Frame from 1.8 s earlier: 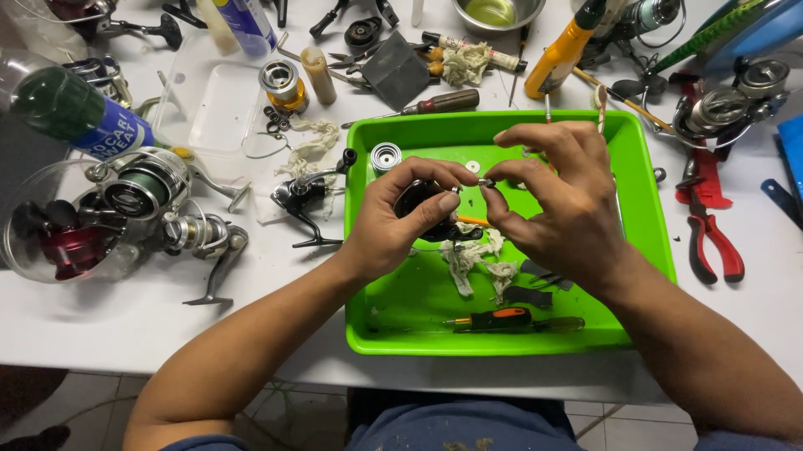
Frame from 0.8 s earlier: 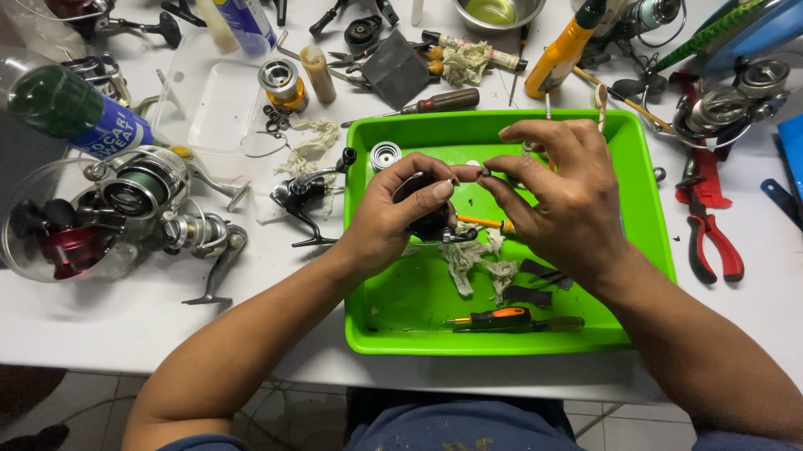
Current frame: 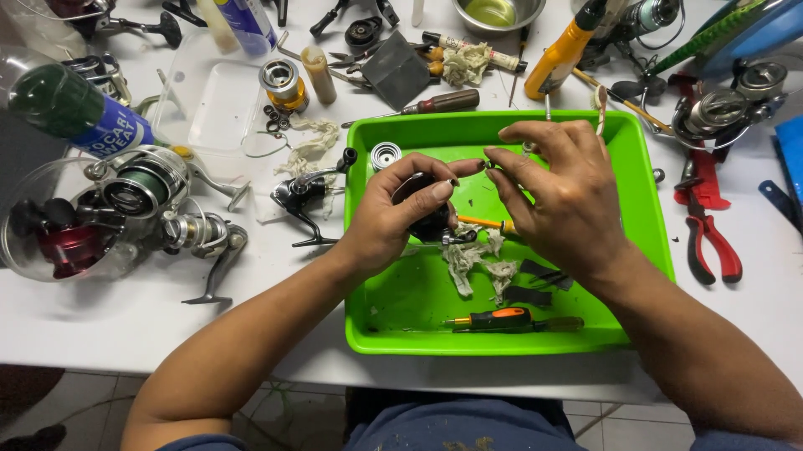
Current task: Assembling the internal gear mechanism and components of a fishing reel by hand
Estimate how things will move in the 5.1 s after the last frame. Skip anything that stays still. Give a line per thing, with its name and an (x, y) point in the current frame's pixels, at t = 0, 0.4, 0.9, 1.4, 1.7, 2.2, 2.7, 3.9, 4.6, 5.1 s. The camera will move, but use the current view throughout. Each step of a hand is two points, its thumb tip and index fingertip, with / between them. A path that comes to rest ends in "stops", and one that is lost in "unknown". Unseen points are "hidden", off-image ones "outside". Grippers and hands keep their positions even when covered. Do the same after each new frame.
tiny metal bushing: (454, 183) (459, 192) (462, 197) (453, 185) (454, 189) (457, 191) (462, 196) (461, 197) (462, 201) (455, 194)
left hand: (447, 189)/(446, 185) (455, 200)/(456, 195) (460, 207)/(461, 201) (448, 191)/(449, 187) (451, 195)/(454, 190) (454, 198)/(457, 193) (461, 203)/(462, 198) (460, 205)/(463, 198) (459, 208)/(463, 200) (450, 203)/(456, 196)
right hand: (488, 170)/(488, 152) (488, 171)/(489, 152) (488, 169)/(489, 154) (487, 168)/(493, 151) (490, 169)/(507, 157) (490, 170)/(510, 158) (486, 171)/(510, 164) (488, 170)/(504, 164) (484, 170)/(501, 158) (493, 166)/(500, 158)

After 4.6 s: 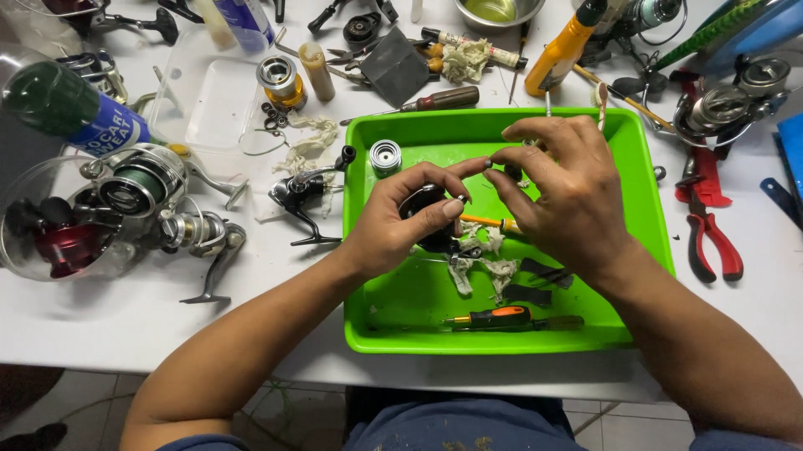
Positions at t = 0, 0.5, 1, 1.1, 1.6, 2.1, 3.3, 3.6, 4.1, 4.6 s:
black reel rotor with bail wire: (432, 220) (426, 217) (431, 223) (431, 223) (434, 234) (430, 227) (440, 242) (441, 246) (440, 256) (424, 208)
small silver line roller: (489, 163) (492, 161) (499, 156) (498, 157) (507, 171) (500, 160) (507, 165) (509, 171) (515, 185) (501, 188)
tiny metal bushing: (462, 199) (454, 193) (460, 207) (460, 207) (465, 222) (458, 209) hidden hidden hidden (441, 182)
left hand: (459, 207)/(462, 198) (449, 202)/(455, 194) (456, 213)/(459, 208) (456, 213)/(459, 208) (461, 226)/(467, 220) (452, 215)/(457, 210) (474, 245)/(477, 235) (478, 252)/(479, 238) (480, 259)/(479, 250) (439, 191)/(441, 184)
right hand: (484, 168)/(501, 156) (493, 164)/(500, 156) (500, 161)/(501, 154) (501, 162)/(501, 157) (507, 162)/(502, 162) (504, 160)/(503, 158) (513, 165)/(520, 166) (519, 171)/(525, 173) (525, 190)/(532, 187) (502, 188)/(515, 185)

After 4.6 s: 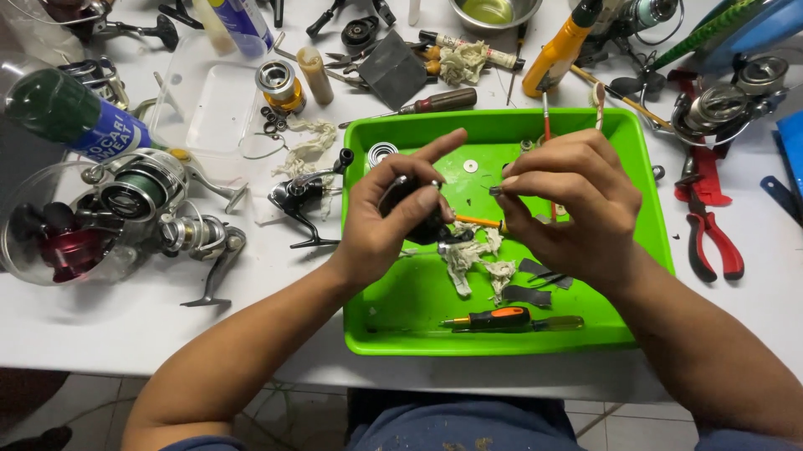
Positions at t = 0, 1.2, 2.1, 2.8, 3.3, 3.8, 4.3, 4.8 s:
black reel rotor with bail wire: (419, 210) (420, 210) (418, 208) (415, 203) (416, 206) (424, 216) (430, 224) (430, 228)
small silver line roller: (496, 190) (464, 221) (457, 238) (446, 227) (454, 227) (470, 198) (462, 209) (462, 222)
tiny metal bushing: (435, 184) (442, 185) (439, 181) (434, 171) (439, 179) (454, 197) hidden hidden
left hand: (434, 194)/(436, 187) (438, 193)/(440, 184) (436, 190)/(440, 180) (433, 180)/(433, 173) (434, 188)/(438, 178) (453, 206)/(450, 193) (461, 216)/(456, 205) (463, 234)/(457, 216)
right hand: (497, 190)/(509, 187) (468, 224)/(472, 210) (467, 237)/(461, 231) (455, 235)/(448, 220) (463, 235)/(463, 221) (468, 198)/(473, 189) (469, 205)/(471, 203) (470, 220)/(469, 213)

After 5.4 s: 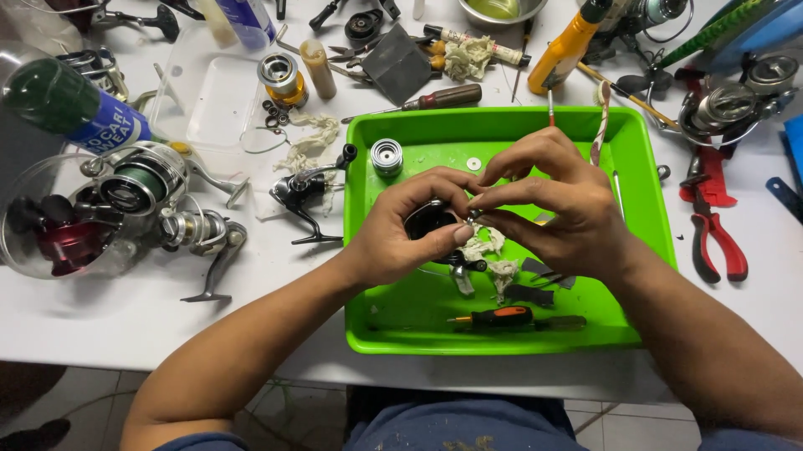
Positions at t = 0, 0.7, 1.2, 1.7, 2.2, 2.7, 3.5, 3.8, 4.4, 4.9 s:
left hand: (469, 230)/(464, 220) (460, 217)/(469, 214) (458, 219)/(466, 218) (463, 211)/(466, 213) (464, 207)/(476, 201) (461, 206)/(471, 197) (460, 204)/(469, 201) (461, 207)/(469, 201) (461, 208)/(472, 203) (461, 209)/(463, 207)
right hand: (475, 216)/(472, 202) (477, 218)/(479, 207) (474, 223)/(478, 213) (470, 215)/(480, 206) (472, 197)/(481, 197) (476, 202)/(478, 202) (477, 209)/(475, 201) (477, 204)/(481, 203) (479, 208)/(471, 202) (482, 210)/(473, 203)

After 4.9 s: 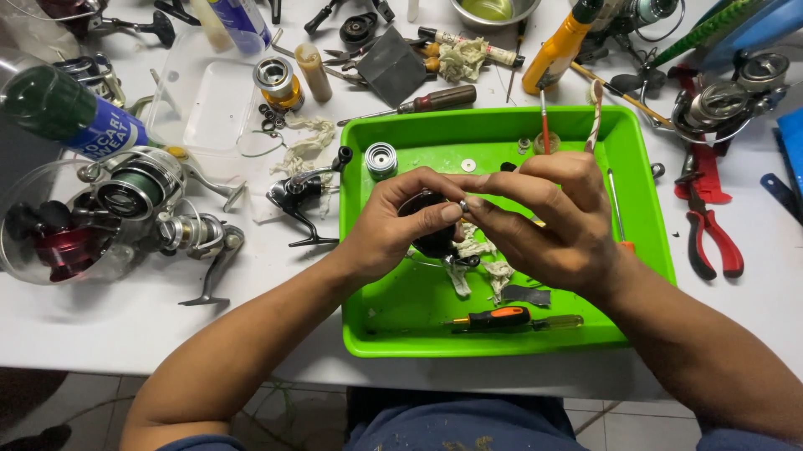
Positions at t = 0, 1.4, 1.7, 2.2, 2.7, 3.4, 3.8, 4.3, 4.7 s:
black reel rotor with bail wire: (430, 224) (431, 231) (431, 228) (432, 229) (426, 212) (425, 210) (422, 201) stops
small silver line roller: (463, 205) (468, 216) (466, 211) (468, 216) (471, 217) (460, 226) (471, 223) (468, 222) (465, 222)
left hand: (456, 210)/(458, 207) (458, 217)/(467, 217) (462, 220)/(462, 209) (462, 227)/(462, 211) (403, 181)/(425, 187) (401, 185)/(421, 186) (449, 218)/(419, 178) stops
right hand: (476, 210)/(467, 203) (480, 209)/(473, 207) (474, 213)/(469, 201) (469, 214)/(469, 207) (479, 220)/(470, 206) (469, 226)/(460, 214) (478, 225)/(471, 211) (475, 223)/(469, 209) (470, 222)/(471, 209)

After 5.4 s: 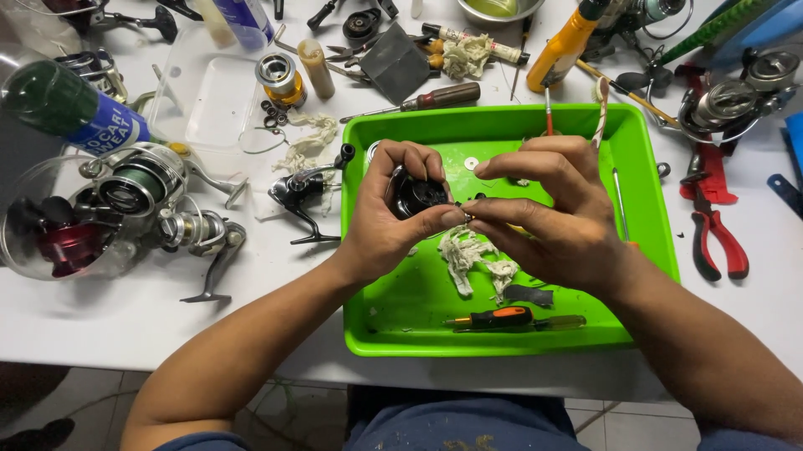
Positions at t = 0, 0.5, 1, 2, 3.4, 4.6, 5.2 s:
black reel rotor with bail wire: (419, 197) (419, 197) (420, 197) (420, 199) (437, 222) (437, 204) (428, 195)
small silver line roller: (468, 217) (467, 218) (466, 218) (505, 176) (469, 205) (470, 190) hidden
left hand: (458, 213)/(418, 177) (458, 215)/(418, 177) (455, 215)/(421, 176) (429, 187)/(429, 173) (464, 220)/(464, 203) (471, 199)/(474, 186) (455, 171)/(458, 159)
right hand: (469, 217)/(470, 206) (475, 214)/(473, 208) (466, 228)/(475, 208) (505, 178)/(511, 167) (472, 205)/(471, 200) (478, 183)/(474, 184) (482, 169)/(488, 158)

